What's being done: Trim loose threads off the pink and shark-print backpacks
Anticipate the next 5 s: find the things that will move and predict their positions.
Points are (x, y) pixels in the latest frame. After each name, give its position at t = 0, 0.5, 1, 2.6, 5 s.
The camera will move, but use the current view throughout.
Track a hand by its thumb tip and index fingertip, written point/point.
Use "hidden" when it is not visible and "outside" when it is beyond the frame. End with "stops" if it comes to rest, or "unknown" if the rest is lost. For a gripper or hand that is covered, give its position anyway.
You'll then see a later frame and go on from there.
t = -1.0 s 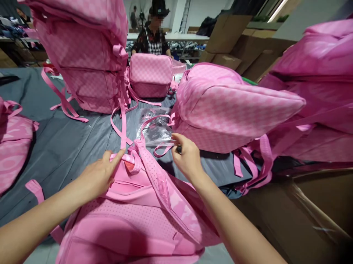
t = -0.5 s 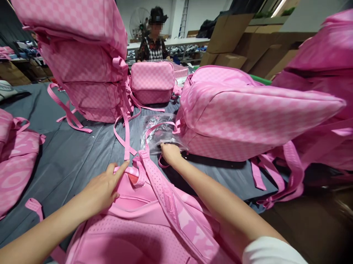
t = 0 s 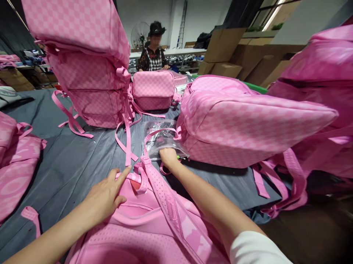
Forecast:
pink shark-print backpack: (146, 231) outside outside (145, 249) hidden
green pen-shaped thread trimmer: (178, 157) (183, 172) (160, 255) hidden hidden
small black card: hidden (159, 179) (119, 242) hidden hidden
left hand: (121, 194)/(129, 169) (129, 201)/(132, 177) (103, 255)/(109, 240) (94, 231)/(93, 204) outside
right hand: (156, 157)/(159, 153) (160, 173)/(162, 173) (131, 245)/(136, 249) unknown

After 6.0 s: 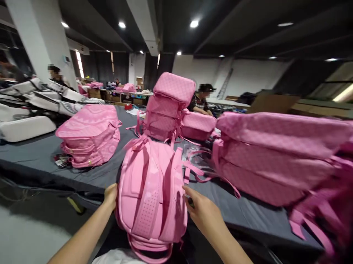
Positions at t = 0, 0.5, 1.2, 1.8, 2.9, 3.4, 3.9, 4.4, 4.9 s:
pink shark-print backpack: (152, 194) (149, 190) (153, 185) (159, 187) (157, 174) stops
green pen-shaped thread trimmer: (190, 201) (204, 216) (192, 201) (191, 208) (205, 199) (198, 195) (199, 192) (200, 191) (197, 190)
right hand: (189, 198)/(183, 191) (178, 195)/(174, 194) (185, 199)/(184, 194) (184, 203)/(185, 202) (192, 188)/(190, 191) (188, 184)/(187, 190) (188, 182)/(187, 189) stops

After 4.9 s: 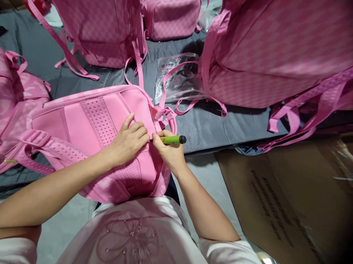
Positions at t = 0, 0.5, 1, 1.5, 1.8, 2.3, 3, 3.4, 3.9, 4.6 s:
pink shark-print backpack: (102, 143) (102, 145) (94, 166) (105, 246) (131, 211) (136, 190) (138, 179) (140, 176) (141, 174) (138, 172)
green pen-shaped thread trimmer: (171, 139) (172, 142) (178, 166) outside (145, 188) (149, 182) (145, 144) (143, 143) (146, 143) (148, 145)
left hand: (147, 139)/(145, 141) (147, 139)/(145, 141) (127, 148)/(122, 150) (118, 210)/(99, 201) (109, 158)/(111, 137) (130, 147)/(131, 112) (127, 146)/(132, 111) (130, 150)/(140, 115) (132, 142)/(140, 113) (136, 142)/(142, 110)
right hand: (154, 135)/(157, 143) (156, 136)/(158, 143) (151, 159)/(152, 155) (126, 220)/(105, 222) (120, 180)/(115, 162) (130, 172)/(128, 159) (144, 146)/(142, 121) (146, 141)/(142, 123) (148, 144)/(141, 122) (141, 142)/(142, 123)

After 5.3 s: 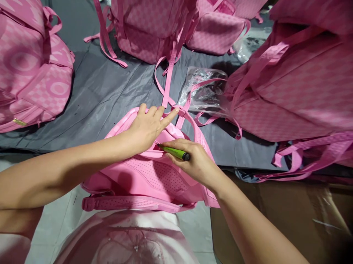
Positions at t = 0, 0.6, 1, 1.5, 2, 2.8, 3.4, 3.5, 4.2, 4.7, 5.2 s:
pink shark-print backpack: (149, 167) (151, 167) (150, 166) (152, 168) (159, 171) (163, 171) (166, 168) stops
green pen-shaped thread trimmer: (175, 152) (167, 152) (165, 153) (163, 152) (156, 153) (157, 153) (152, 150) (149, 148) (147, 147) (146, 147) (150, 149)
left hand: (154, 132)/(177, 108) (155, 131)/(177, 109) (155, 131)/(177, 109) (153, 129)/(176, 110) (135, 142)/(159, 104) (130, 132)/(148, 102) stops
right hand: (165, 153)/(159, 148) (160, 152)/(156, 147) (159, 151)/(155, 146) (157, 151)/(154, 147) (146, 151)/(144, 143) (150, 149)/(148, 142) (144, 148)/(142, 141) (141, 147)/(139, 140) (139, 146)/(137, 139) (138, 147)/(134, 138) (142, 147)/(136, 138)

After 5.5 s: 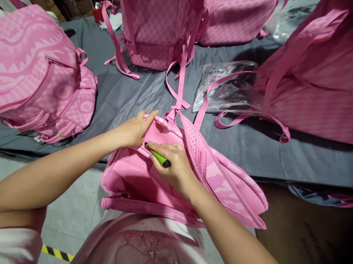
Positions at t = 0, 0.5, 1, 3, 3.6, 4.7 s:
pink shark-print backpack: (178, 175) (177, 174) (166, 177) (173, 167) (173, 175) (142, 203)
green pen-shaped thread trimmer: (158, 155) (160, 156) (152, 153) hidden hidden (189, 160)
left hand: (142, 139)/(156, 112) (141, 137)/(156, 112) (141, 136)/(153, 112) (144, 137)/(156, 111) (145, 140)/(155, 110) (139, 159)/(145, 160)

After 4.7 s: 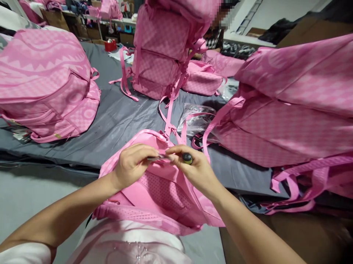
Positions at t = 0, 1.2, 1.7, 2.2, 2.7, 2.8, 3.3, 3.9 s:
pink shark-print backpack: (154, 187) (148, 180) (147, 183) (147, 183) (149, 180) (150, 180) (156, 181) (163, 180)
green pen-shaped thread trimmer: (186, 158) (148, 152) (146, 146) (146, 148) (140, 155) (140, 159) (209, 165) (197, 164)
left hand: (153, 157)/(158, 157) (138, 162)/(133, 137) (138, 160)/(133, 136) (138, 160)/(133, 137) (136, 158)/(132, 137) (134, 159)/(132, 137) (137, 159)/(134, 135) (170, 165)/(171, 163)
right hand: (167, 155)/(168, 157) (144, 154)/(144, 153) (139, 151)/(139, 150) (141, 151)/(141, 151) (135, 157)/(139, 156) (135, 156)/(137, 154) (182, 163)/(178, 164) (192, 163)/(189, 157)

